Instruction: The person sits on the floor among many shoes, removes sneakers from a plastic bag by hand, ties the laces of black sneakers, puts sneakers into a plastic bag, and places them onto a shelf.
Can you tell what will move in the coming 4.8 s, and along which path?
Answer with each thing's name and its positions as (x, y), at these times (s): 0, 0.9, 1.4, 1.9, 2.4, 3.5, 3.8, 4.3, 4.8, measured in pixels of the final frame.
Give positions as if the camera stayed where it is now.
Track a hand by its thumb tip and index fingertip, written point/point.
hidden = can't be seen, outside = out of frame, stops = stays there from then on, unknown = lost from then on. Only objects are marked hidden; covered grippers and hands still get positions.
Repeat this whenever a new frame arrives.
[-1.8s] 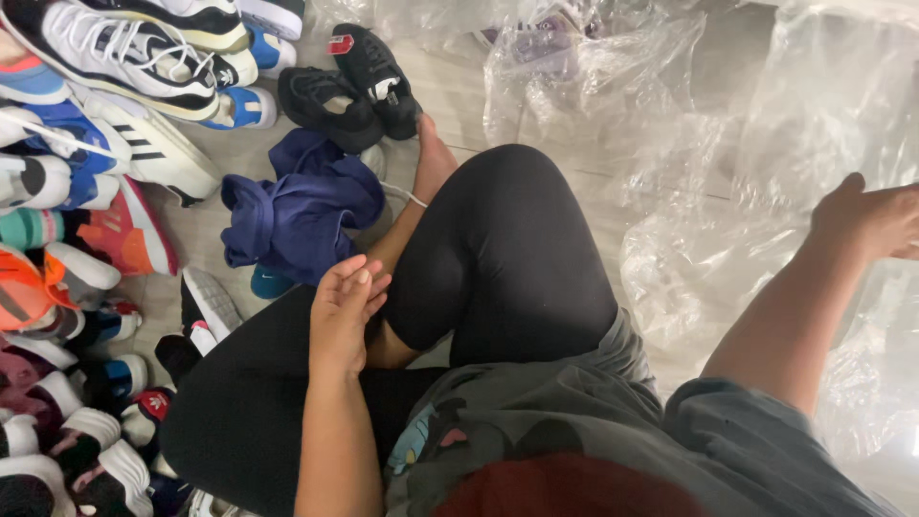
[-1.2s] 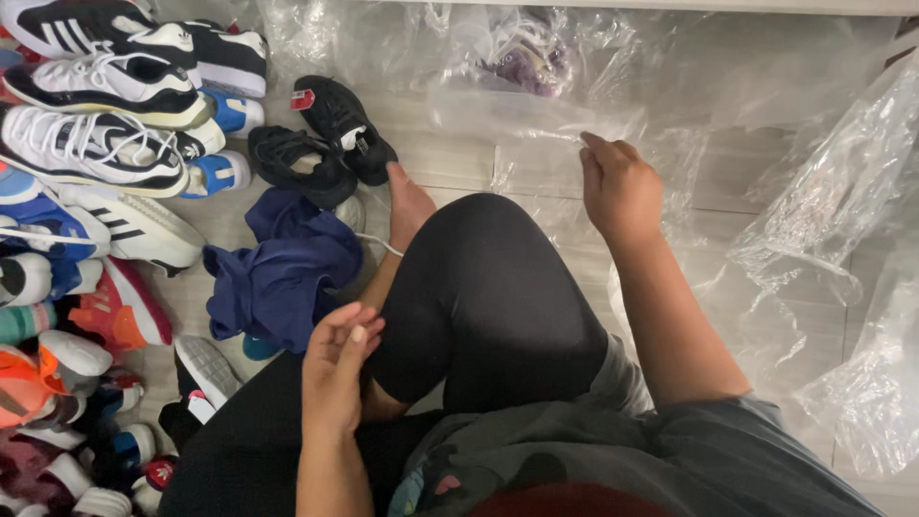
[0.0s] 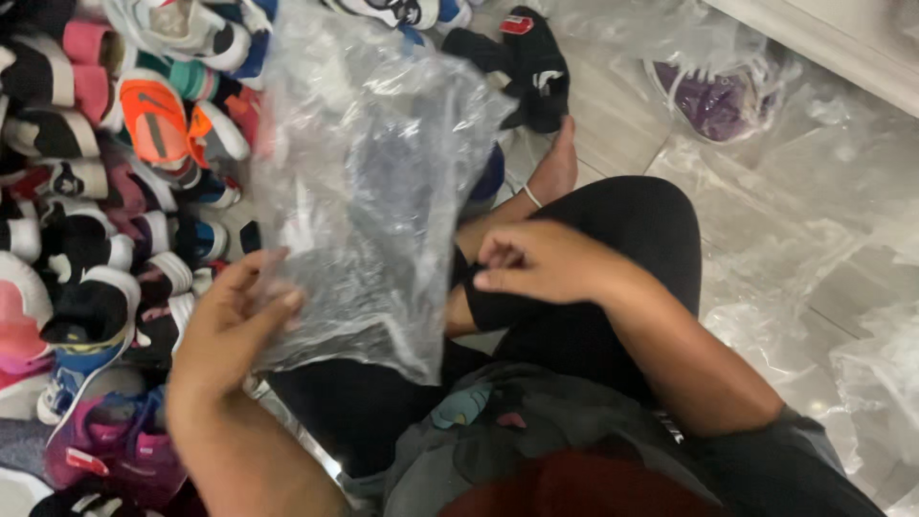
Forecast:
clear plastic bag: (373, 201) (323, 289) (325, 325) (306, 318) (322, 317) (322, 312) (317, 270) (319, 324) (278, 299)
navy blue cloth: (416, 180) (378, 264) (336, 236) (386, 242) (394, 230) (498, 214) (254, 347) (405, 225) (292, 326)
left hand: (300, 308)/(288, 261) (382, 379)/(312, 330) (386, 374)/(301, 334) (367, 368)/(279, 332) (387, 367)/(289, 319) (292, 394)/(217, 407) (280, 390)/(209, 378) (338, 364)/(263, 351) (331, 373)/(274, 338)
right hand: (481, 274)/(488, 264) (455, 262)/(416, 158) (325, 233)/(327, 213) (386, 219)/(417, 152) (412, 228)/(412, 202) (309, 322)/(320, 269) (270, 400)/(258, 337) (390, 225)/(421, 202) (344, 356)/(337, 282)

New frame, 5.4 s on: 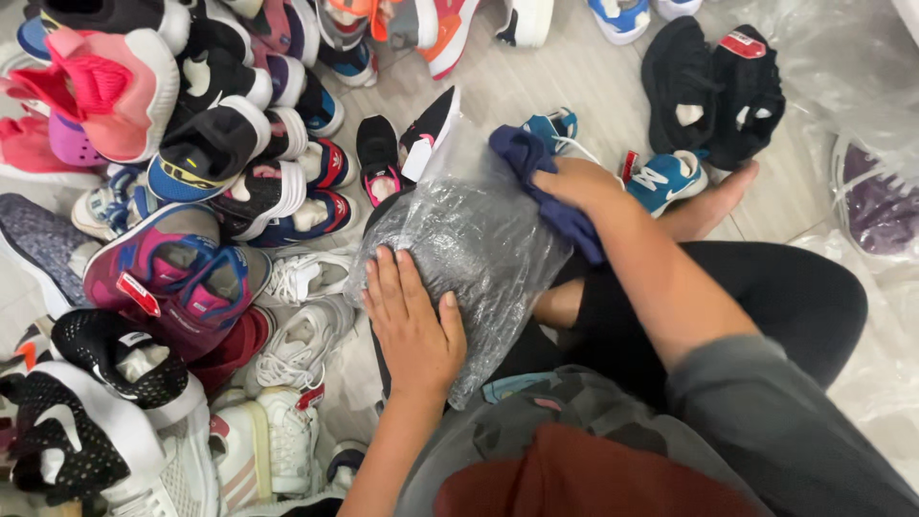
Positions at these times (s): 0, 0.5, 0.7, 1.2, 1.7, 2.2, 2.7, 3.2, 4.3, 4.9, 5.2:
clear plastic bag: (467, 251) (459, 279) (461, 262) (463, 249) (454, 235) (441, 230) (407, 163) (445, 149) (423, 175) stops
navy blue cloth: (546, 187) (692, 90) (690, 109) (690, 109) (690, 109) (690, 109) (696, 98) (550, 169) stops
black sneaker with red tag: (745, 98) (745, 98) (745, 98) (745, 98) (745, 98) (745, 98) (745, 98) (770, 79) (912, 139) (698, 306) (712, 347)
black sneaker without tag: (679, 89) (679, 89) (679, 89) (679, 89) (679, 89) (679, 89) (679, 89) (679, 89) (718, 101) (594, 258) (597, 264)
left hand: (449, 303)/(403, 261) (395, 335)/(345, 291) (388, 287)/(365, 273) (466, 362)/(432, 296) (424, 294)/(435, 293) (391, 276)/(375, 225) (390, 239)/(325, 197) (434, 227)/(364, 166) (640, 292)/(613, 225) (603, 336)/(612, 293) (622, 330)/(617, 323)
right hand: (524, 188)/(544, 185) (642, 118)/(689, 64) (588, 193)/(598, 194) (511, 218)/(541, 150) (571, 241)/(569, 250) (522, 255)/(490, 244) (682, 119)/(695, 83) (706, 141)/(724, 109) (706, 233)/(763, 232) (631, 403)/(619, 385) (649, 380)/(667, 340)

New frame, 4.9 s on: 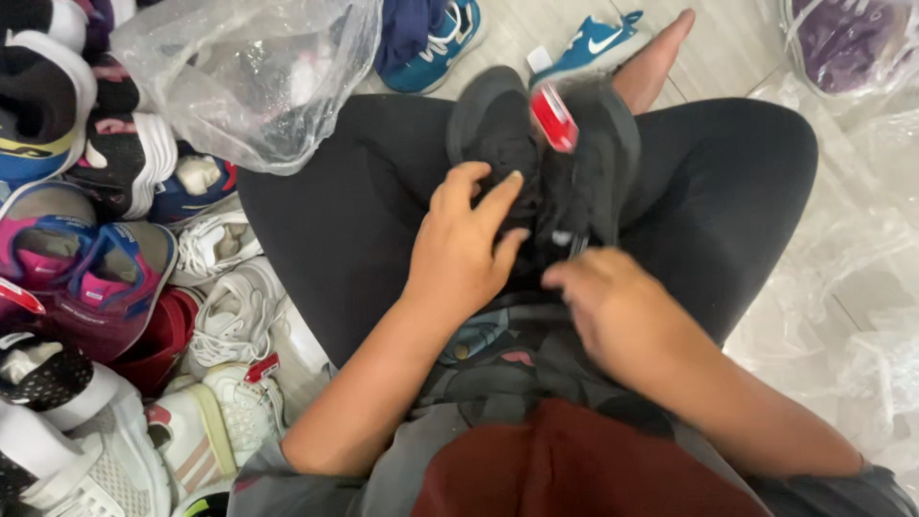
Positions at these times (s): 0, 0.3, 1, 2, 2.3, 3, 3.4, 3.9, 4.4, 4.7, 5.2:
black sneaker with red tag: (592, 169) (601, 209) (583, 189) (583, 189) (583, 189) (556, 217) (561, 223) (555, 219) (557, 218) (561, 220) (559, 226)
black sneaker without tag: (495, 151) (502, 161) (490, 183) (453, 190) (454, 202) (465, 197) stops
left hand: (519, 237)/(516, 184) (537, 225)/(533, 219) (417, 238)/(435, 244) (491, 269)/(507, 229) (460, 260)/(484, 255) (556, 278)/(567, 267) (539, 247)/(544, 238) (566, 282)/(559, 251) (575, 273)/(564, 253) (570, 272)/(556, 272) (540, 284)/(543, 278)
right hand: (565, 305)/(549, 288) (575, 274)/(585, 226) (496, 291)/(514, 235) (539, 256)/(516, 230) (554, 281)/(530, 236) (675, 321)/(679, 323) (581, 262)/(581, 248) (586, 263)/(579, 263) (593, 238)/(611, 209) (812, 160)/(884, 155) (788, 155)/(735, 180)

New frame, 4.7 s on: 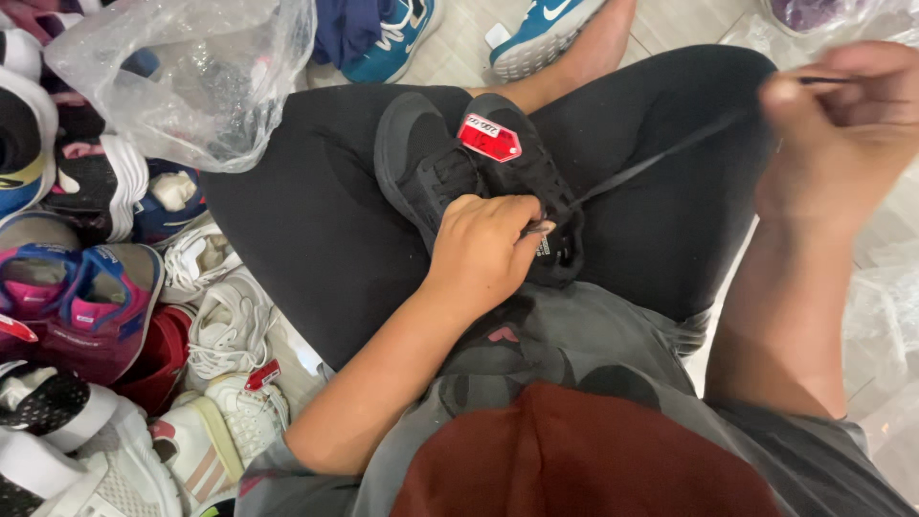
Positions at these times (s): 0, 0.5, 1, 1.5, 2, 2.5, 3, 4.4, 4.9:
black sneaker with red tag: (524, 182) (518, 184) (521, 171) (517, 184) (511, 175) (523, 171) (524, 172) (553, 222) (548, 195)
black sneaker without tag: (428, 169) (427, 174) (430, 170) (425, 173) (416, 176) (418, 183) (447, 160) (452, 171) (460, 170)
left hand: (544, 236)/(530, 238) (516, 253)/(518, 246) (531, 283)/(519, 279) (494, 281)/(475, 287) (541, 295)/(550, 275) (707, 392)/(712, 314) (526, 263)/(528, 236) (491, 166)/(529, 105) (522, 149)/(535, 154)
right hand: (773, 89)/(843, 71) (741, 82)/(691, 115) (540, 257)/(543, 219) (583, 224)/(586, 209) (569, 203)/(542, 189) (562, 229)/(583, 245) (552, 295)/(528, 295) (528, 210)/(512, 144) (573, 189)/(580, 195)

